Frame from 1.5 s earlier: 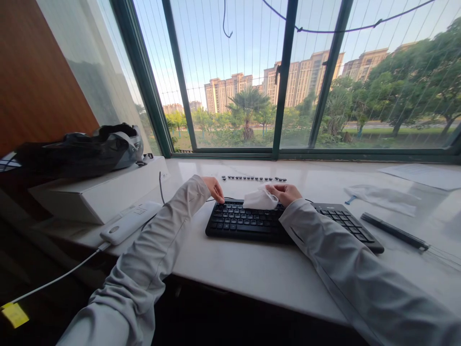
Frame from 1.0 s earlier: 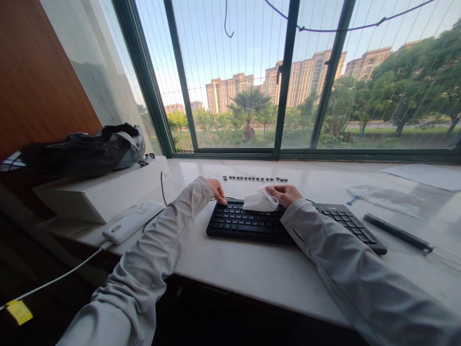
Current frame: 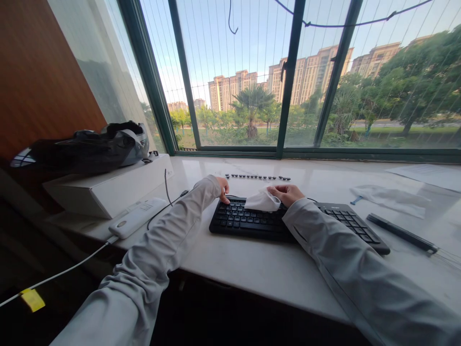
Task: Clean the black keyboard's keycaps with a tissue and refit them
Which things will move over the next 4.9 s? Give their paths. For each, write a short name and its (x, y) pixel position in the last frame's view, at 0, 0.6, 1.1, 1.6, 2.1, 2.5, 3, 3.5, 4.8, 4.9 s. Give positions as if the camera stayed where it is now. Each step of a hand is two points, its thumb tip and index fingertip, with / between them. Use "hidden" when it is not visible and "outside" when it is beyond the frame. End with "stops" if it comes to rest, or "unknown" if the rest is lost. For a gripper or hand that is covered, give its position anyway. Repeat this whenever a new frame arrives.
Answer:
white tissue: (262, 202) (260, 202) (258, 203) (269, 194) (271, 196) (274, 205) (276, 204) stops
black keycap: (228, 178) (228, 178) (227, 177) (258, 174) (264, 187) (265, 190) (267, 190) stops
left hand: (228, 205)/(224, 195) (233, 197)/(226, 192) (235, 180)/(227, 178) (258, 178)/(255, 172) (264, 191)/(265, 186) (264, 197)/(267, 191) (266, 196)/(269, 189) (269, 192)/(266, 186) stops
right hand: (266, 189)/(266, 192) (265, 190)/(265, 193) (265, 192)/(265, 195) (274, 181)/(272, 188) (274, 176)/(263, 183) (265, 191)/(263, 187) (267, 191)/(263, 191) (270, 186)/(264, 186) stops

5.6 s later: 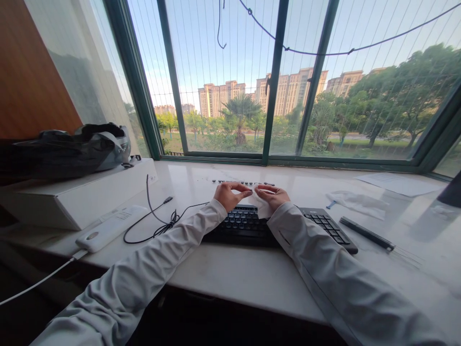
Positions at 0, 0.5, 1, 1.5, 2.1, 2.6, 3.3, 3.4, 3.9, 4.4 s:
black keycap: (252, 191) (247, 193) (248, 194) (209, 207) (207, 210) (208, 210) hidden hidden hidden hidden
black keycap: (213, 182) (213, 182) (213, 182) (213, 182) (213, 182) (213, 182) (213, 182) (213, 182) (214, 179) (254, 189)
left hand: (252, 193)/(249, 191) (247, 191)/(245, 190) (249, 195)/(247, 193) (209, 207)/(209, 204) (208, 211)/(209, 207) (208, 210)/(205, 199) (212, 187)/(209, 183) (213, 184)/(210, 181) (217, 180)/(215, 179) (256, 191)/(259, 186)
right hand: (254, 190)/(256, 187) (256, 189)/(257, 188) (250, 195)/(251, 193) (249, 197)/(249, 197) (247, 199)/(248, 198) (247, 199)/(248, 198) (247, 197)/(248, 196) (247, 198)/(248, 197) (248, 195)/(248, 194) (258, 184)/(256, 181)

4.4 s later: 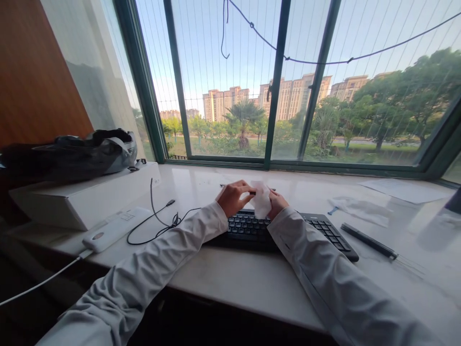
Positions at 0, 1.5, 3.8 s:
white tissue: (261, 200) (259, 211) (257, 210)
left hand: (255, 196)/(258, 190) (254, 202)/(251, 192) (252, 199)/(249, 197)
right hand: (259, 188)/(257, 185) (253, 196)/(253, 194) (249, 204)/(252, 194)

